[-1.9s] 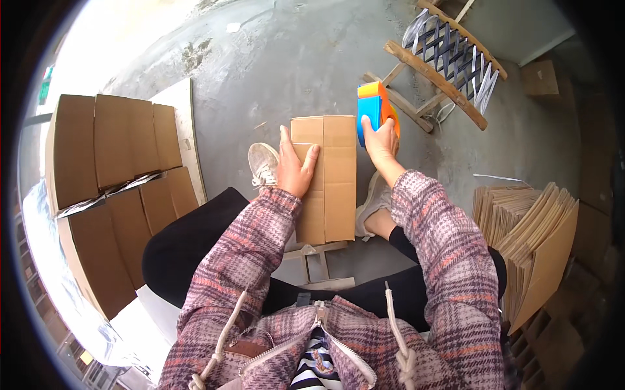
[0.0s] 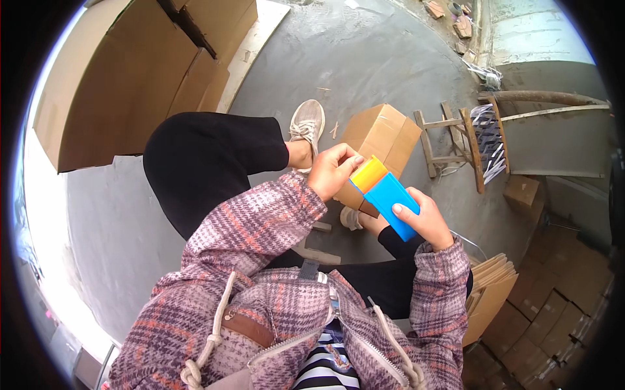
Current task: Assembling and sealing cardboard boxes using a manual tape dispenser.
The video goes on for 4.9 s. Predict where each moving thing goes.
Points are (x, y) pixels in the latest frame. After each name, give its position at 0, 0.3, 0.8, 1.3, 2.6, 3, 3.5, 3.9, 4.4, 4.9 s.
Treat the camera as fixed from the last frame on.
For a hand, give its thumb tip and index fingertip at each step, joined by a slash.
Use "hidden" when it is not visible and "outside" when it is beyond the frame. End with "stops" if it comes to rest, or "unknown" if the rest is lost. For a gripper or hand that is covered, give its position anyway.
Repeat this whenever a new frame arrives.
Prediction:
brown cardboard box: (379, 146) (379, 146) (379, 146) (371, 154) (379, 163) (384, 159) (389, 158) (390, 162) (405, 166) (419, 167)
blue and orange tape dispenser: (387, 198) (399, 199) (390, 195) (390, 194) (395, 194) (390, 196) (393, 199) (416, 212) (424, 220) (404, 210)
left hand: (360, 159)/(357, 162) (333, 146)/(331, 151) (336, 157)/(335, 162) (343, 166)/(340, 164) (354, 222)/(359, 211) (362, 228)/(375, 226) (361, 226)/(374, 224) (359, 226)/(374, 223) (351, 226)/(363, 223) (350, 228)/(368, 225)
right hand: (394, 209)/(398, 203) (409, 204)/(413, 203) (394, 197)/(404, 196) (393, 196)/(404, 195) (388, 192)/(405, 193) (386, 193)/(395, 193) (390, 195)/(401, 198) (416, 211)/(421, 212) (427, 222)/(428, 218) (404, 210)/(409, 209)

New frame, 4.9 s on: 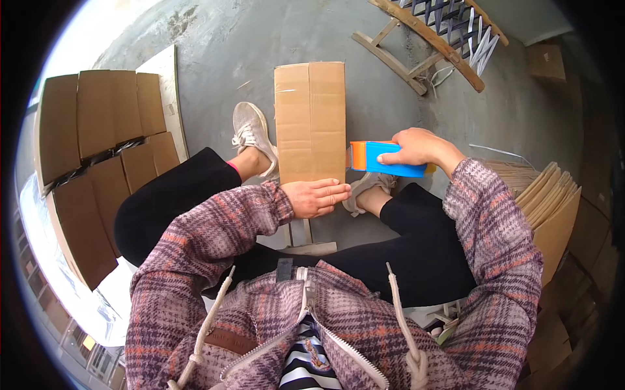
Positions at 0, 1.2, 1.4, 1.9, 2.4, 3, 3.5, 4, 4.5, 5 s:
brown cardboard box: (311, 127) (297, 120) (298, 122) (301, 123) (317, 110) (311, 126) (305, 124) (300, 125) (286, 125) (286, 125)
blue and orange tape dispenser: (389, 158) (394, 162) (385, 162) (373, 158) (399, 126) (360, 209) (385, 123) (358, 121) (300, 146) (306, 134)
left hand: (328, 210)/(347, 198) (322, 200)/(341, 173) (322, 201)/(341, 173) (329, 198)/(345, 170) (362, 186)/(345, 171) (312, 68)/(292, 65) (253, 114)/(232, 121) (242, 122)/(226, 120) (259, 130)/(267, 134) (224, 133)/(230, 137)
right hand: (382, 162)/(400, 152) (392, 164)/(400, 156) (381, 164)/(393, 156) (356, 158)/(366, 151) (398, 117)/(404, 133) (371, 206)/(360, 200) (388, 116)/(383, 117) (367, 131)/(377, 120) (298, 151)/(326, 136) (295, 137)/(327, 118)

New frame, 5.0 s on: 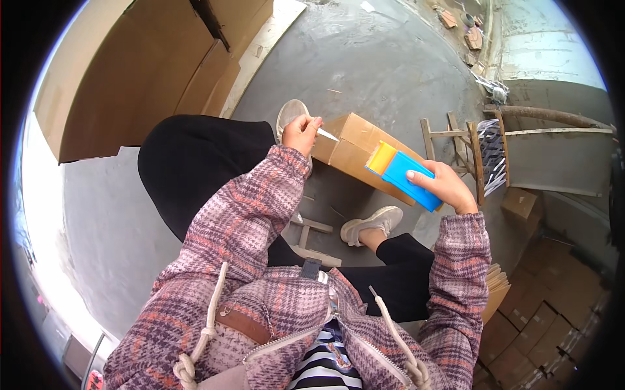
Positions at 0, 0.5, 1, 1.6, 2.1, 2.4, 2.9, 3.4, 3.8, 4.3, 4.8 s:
brown cardboard box: (366, 154) (366, 154) (365, 155) (366, 156) (367, 159) (363, 157) (378, 162) (378, 163) (378, 162) (379, 163) (383, 165)
blue and orange tape dispenser: (404, 175) (400, 169) (396, 168) (393, 169) (396, 169) (395, 168) (393, 166) (395, 168) (417, 183) (419, 187) (425, 188)
left hand: (320, 118)/(320, 126) (319, 121)/(319, 128) (331, 130)/(330, 134) (334, 132)/(331, 134) (332, 137)/(323, 138) (357, 139)/(342, 122) (356, 133)/(333, 126) (359, 130)/(335, 113) (356, 130)/(332, 114) (393, 154)/(396, 130) (391, 154)/(392, 130)
right hand: (411, 176)/(415, 173) (401, 167)/(410, 168) (396, 164)/(409, 169) (391, 164)/(409, 171) (391, 163)/(409, 165) (389, 162)/(408, 165) (384, 159)/(405, 161) (384, 161)/(403, 161) (412, 177)/(427, 181) (413, 180)/(427, 182) (421, 184)/(426, 182)

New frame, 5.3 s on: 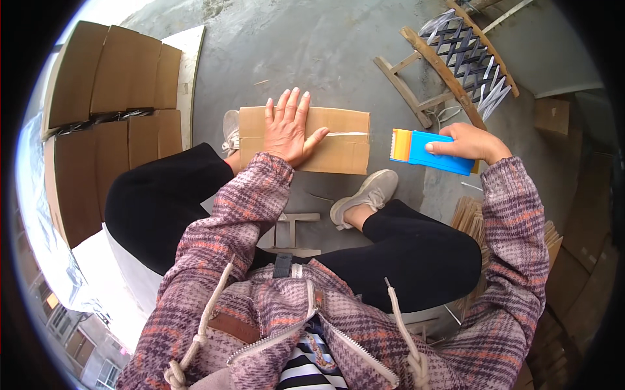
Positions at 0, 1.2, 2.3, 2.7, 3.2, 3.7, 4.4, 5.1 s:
brown cardboard box: (306, 140) (306, 139) (309, 135) (306, 139) (316, 153) (316, 140) (33, 232) (41, 215)
blue and orange tape dispenser: (434, 152) (391, 147) (478, 76) stops
left hand: (325, 130)/(306, 94) (334, 135)/(309, 97) (295, 111)/(283, 89) (236, 109)/(245, 100) (253, 122)/(272, 122) (244, 110)/(262, 114) (54, 298)/(50, 279) (58, 283)/(54, 272)
right hand: (429, 149)/(442, 145) (374, 147)/(382, 140) (325, 107)/(343, 82) (384, 108)/(372, 101) (379, 116)/(370, 114) (381, 121)/(366, 129) unknown

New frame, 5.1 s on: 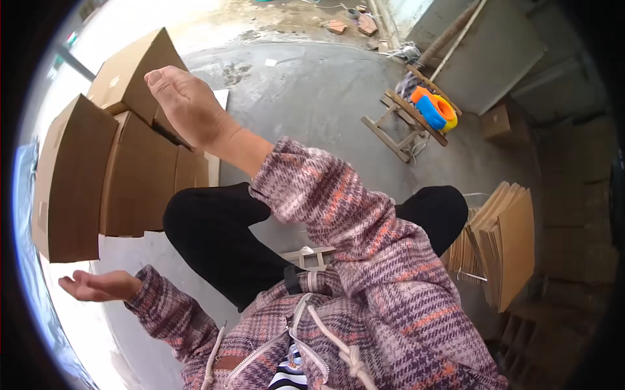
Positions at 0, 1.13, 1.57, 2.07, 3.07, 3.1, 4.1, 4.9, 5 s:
brown cardboard box: (517, 246) (510, 253) (524, 201) (328, 178) (332, 183) (333, 182) (349, 152) stops
left hand: (73, 261)/(63, 254) (495, 236)/(493, 224) (497, 180)/(499, 139) (291, 124)/(274, 110) (298, 151)/(286, 134) (300, 155)/(288, 136) (313, 156)/(305, 148) (340, 173)/(323, 162) (340, 172)/(322, 163)
right hand: (154, 81)/(151, 85) (497, 318)/(495, 318) (521, 296)/(526, 286) (384, 228)/(369, 233) (351, 159)/(356, 159) (351, 153)/(357, 154) (383, 152)/(391, 144) (371, 164)/(375, 160) (370, 160)/(376, 171)

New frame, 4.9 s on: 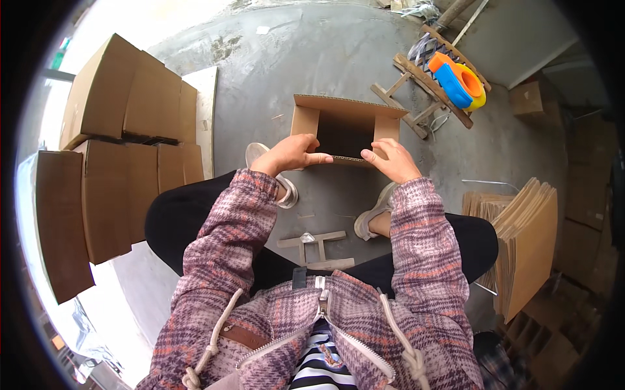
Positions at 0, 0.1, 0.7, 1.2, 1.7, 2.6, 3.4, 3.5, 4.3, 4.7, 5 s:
brown cardboard box: (346, 131) (346, 131) (349, 130) (349, 135) (344, 136) (336, 153) (340, 160) stops
left hand: (330, 162)/(314, 146) (331, 160)/(313, 146) (339, 143)/(339, 94) (333, 147)/(330, 130) (305, 121)/(294, 109) (329, 200)/(310, 148) (344, 220)/(345, 174) (358, 220)/(359, 174) (357, 215)/(357, 174) (353, 216)/(354, 176) (355, 219)/(355, 180)
right hand: (369, 148)/(376, 139) (369, 143)/(378, 153) (372, 129)/(379, 132) (391, 127)/(397, 119) (389, 127)/(398, 118) (365, 112)/(368, 112) (334, 103)/(343, 109) (336, 101)/(346, 106) (353, 130)/(358, 112) (393, 88)/(407, 75) (446, 92)/(464, 88)

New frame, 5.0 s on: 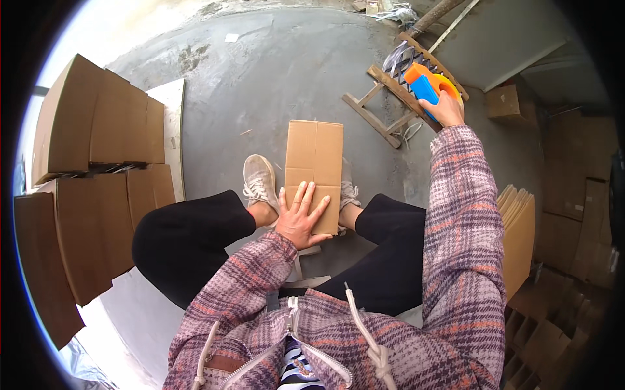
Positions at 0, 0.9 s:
blue and orange tape dispenser: (433, 92) (304, 136)
right hand: (421, 102)/(439, 98) (312, 138)/(321, 135)

